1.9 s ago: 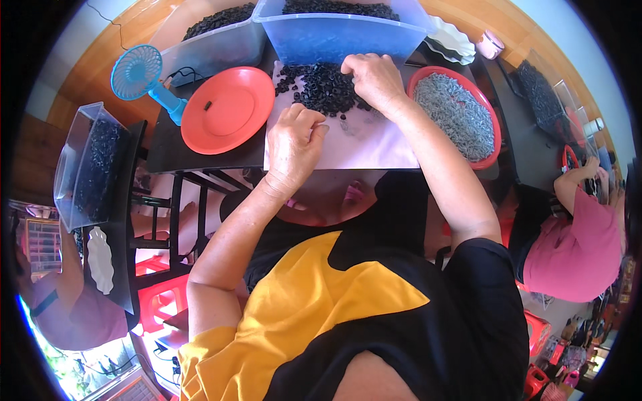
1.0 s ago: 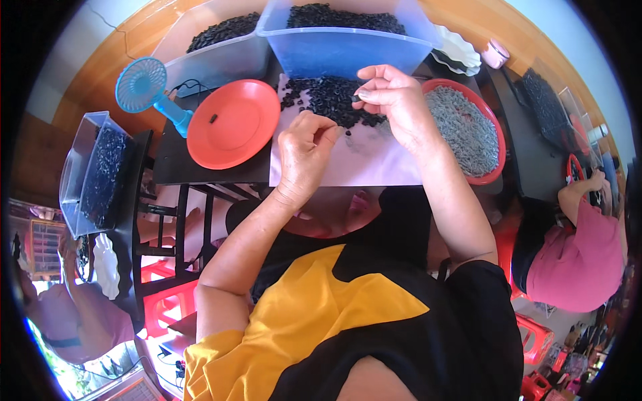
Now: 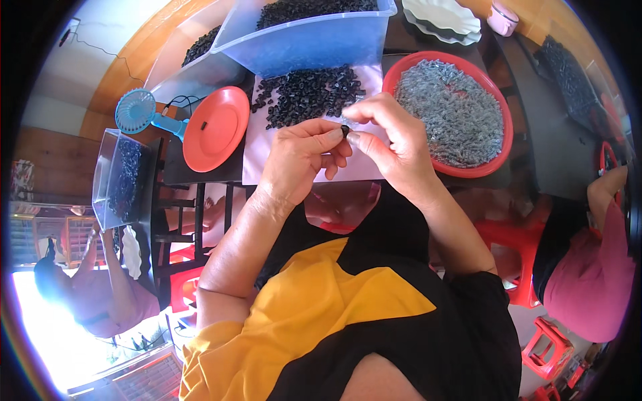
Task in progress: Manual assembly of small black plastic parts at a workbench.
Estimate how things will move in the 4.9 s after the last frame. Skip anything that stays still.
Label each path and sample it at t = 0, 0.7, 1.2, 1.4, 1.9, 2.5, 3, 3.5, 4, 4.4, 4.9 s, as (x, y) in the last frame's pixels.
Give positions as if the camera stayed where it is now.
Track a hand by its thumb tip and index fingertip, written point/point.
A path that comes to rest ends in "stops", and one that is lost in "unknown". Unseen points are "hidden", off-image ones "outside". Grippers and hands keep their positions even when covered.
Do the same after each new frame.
small black plastic part: (344, 130) (313, 118) (311, 121) (312, 120) (313, 127) (317, 135) (316, 133) (315, 128) (314, 127) (309, 121) (307, 123)
left hand: (337, 129)/(348, 134) (316, 125)/(322, 125) (306, 124)/(313, 122) (308, 126)/(315, 124) (309, 133)/(315, 128) (314, 141)/(314, 136) (313, 142)/(313, 135) (311, 138)/(312, 132) (309, 135)/(312, 129) (306, 128)/(311, 124) (305, 128)/(310, 126)
right hand: (358, 131)/(353, 114) (375, 112)/(374, 106) (352, 76)/(344, 72) (355, 80)/(350, 73) (361, 83)/(358, 76) (362, 84)/(358, 76) (359, 87)/(354, 79) (355, 83)/(351, 76) (348, 83)/(347, 79) (316, 116)/(310, 114) (308, 123)/(302, 119)

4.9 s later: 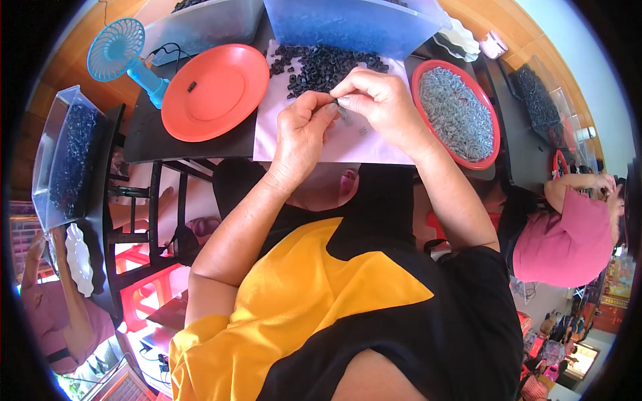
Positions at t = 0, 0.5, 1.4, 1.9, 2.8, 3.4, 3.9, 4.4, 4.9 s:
small black plastic part: (335, 101) (340, 103) (340, 105) (341, 104) (342, 104) (311, 106) (314, 107) (316, 107) (304, 90)
left hand: (334, 106)/(336, 104) (334, 107)/(338, 105) (335, 109)/(340, 109) (336, 108)/(341, 108) (336, 104)/(341, 106) (308, 109)/(314, 108) (309, 110)/(315, 110) (312, 112)/(316, 109) (302, 95)/(310, 96)
right hand: (344, 100)/(339, 94) (348, 98)/(336, 96) (351, 94)/(337, 84) (350, 94)/(340, 84) (348, 110)/(342, 97) (376, 126)/(372, 123) (353, 98)/(346, 95) (346, 99)/(337, 97) (339, 103)/(336, 98)

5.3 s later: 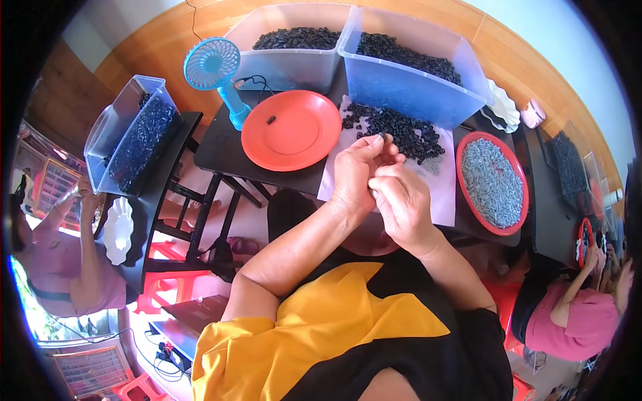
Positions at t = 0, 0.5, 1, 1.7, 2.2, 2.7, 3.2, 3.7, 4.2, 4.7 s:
small black plastic part: (383, 135) (374, 144) (357, 145) (393, 150) (392, 149) (391, 153) (394, 153) (393, 155) hidden hidden
small black plastic cap: hidden (373, 195) (385, 174) (402, 144) (397, 137) (390, 145) (395, 151) (394, 152) hidden hidden
left hand: (378, 137)/(386, 139) (369, 144)/(375, 146) (350, 147)/(360, 145) (391, 153)/(395, 152) (390, 152)/(391, 151) (390, 155)/(392, 156) (390, 158)/(391, 160) (389, 160)/(390, 163) (381, 158)/(389, 160) (376, 153)/(384, 150)
right hand: (378, 188)/(376, 184) (400, 148)/(397, 144) (377, 203)/(382, 197) (404, 142)/(400, 140) (400, 143)/(393, 131) (395, 150)/(389, 141) (400, 154)/(394, 148) (389, 153)/(388, 149) (383, 165)/(382, 158) (383, 162)/(378, 147)

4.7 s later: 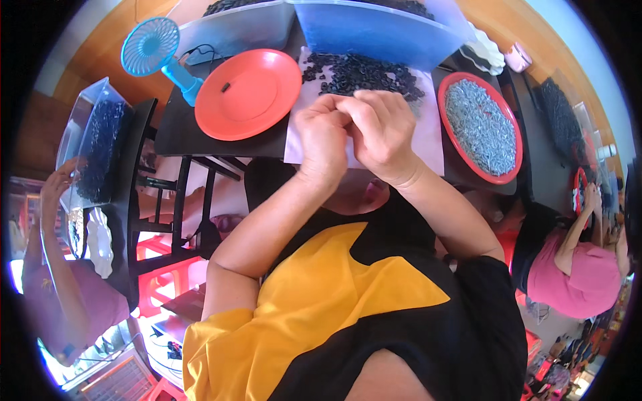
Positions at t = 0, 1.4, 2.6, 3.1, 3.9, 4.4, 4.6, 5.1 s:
small black plastic part: hidden hidden (376, 110) (351, 111) (344, 129) (342, 132) (340, 125) (339, 127)
left hand: (348, 106)/(356, 102) (373, 106)/(376, 108) (367, 123)/(365, 107) (356, 123)/(356, 110) (337, 133)/(342, 124) (336, 134)/(338, 129) (334, 129)/(335, 123) (332, 130)/(333, 125)
right hand: (356, 115)/(346, 98) (378, 121)/(381, 101) (381, 118)/(383, 108) (389, 113)/(387, 114) (367, 121)/(365, 116) (363, 120)/(360, 115) (364, 119)/(360, 114) (371, 111)/(371, 109)

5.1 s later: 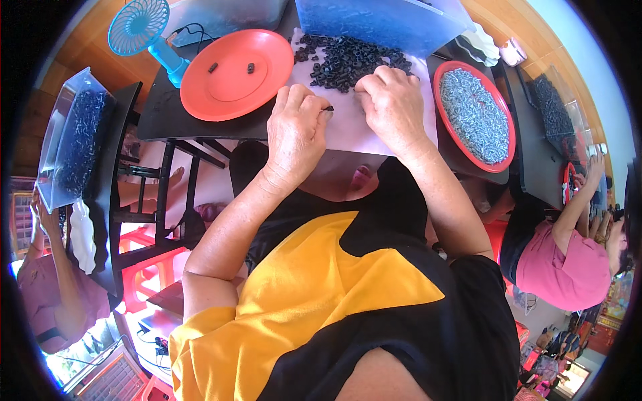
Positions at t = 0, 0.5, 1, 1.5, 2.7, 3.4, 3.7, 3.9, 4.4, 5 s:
right hand: (363, 94)/(363, 91) (363, 96)/(366, 93) (362, 98)/(359, 94) (367, 99)/(364, 94) (358, 103)/(356, 97) (353, 101)/(350, 97) (345, 103)/(342, 100) (361, 89)/(357, 85) (353, 103)/(350, 94) (364, 96)/(361, 91)

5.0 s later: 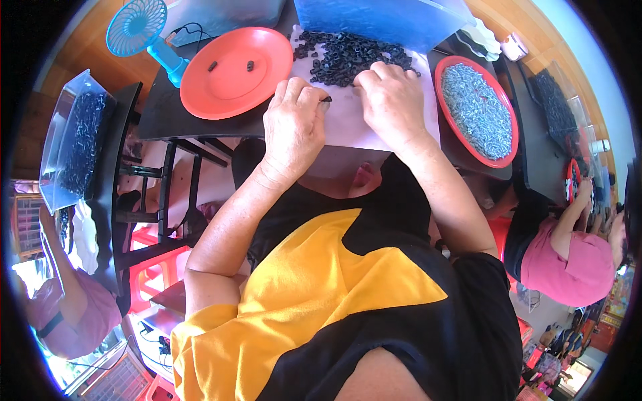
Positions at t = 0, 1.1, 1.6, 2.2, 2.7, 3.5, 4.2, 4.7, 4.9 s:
small black plastic part: (327, 98) (331, 96) (342, 101) (363, 98) (349, 97) (331, 73) (331, 55) (344, 82) (343, 87)
small black plastic cap: hidden hidden hidden hidden hidden (358, 80) (352, 78) (347, 76) (345, 81)
tiny metal spring: hidden (338, 84) (346, 99) hidden hidden hidden hidden hidden hidden
left hand: (319, 102)/(322, 98) (326, 102)/(325, 95) (338, 106)/(341, 103) (356, 96)/(362, 100) (345, 101)/(350, 98) (327, 76)/(333, 75) (324, 60)/(334, 60) (340, 85)/(344, 84) (338, 89)/(342, 87)
right hand: (365, 92)/(363, 87) (347, 83)/(342, 75) (349, 96)/(342, 90) (365, 105)/(368, 92) (376, 51)/(373, 48) (364, 77)/(354, 67) (329, 119)/(327, 112) (353, 71)/(348, 74) (352, 74)/(344, 78)

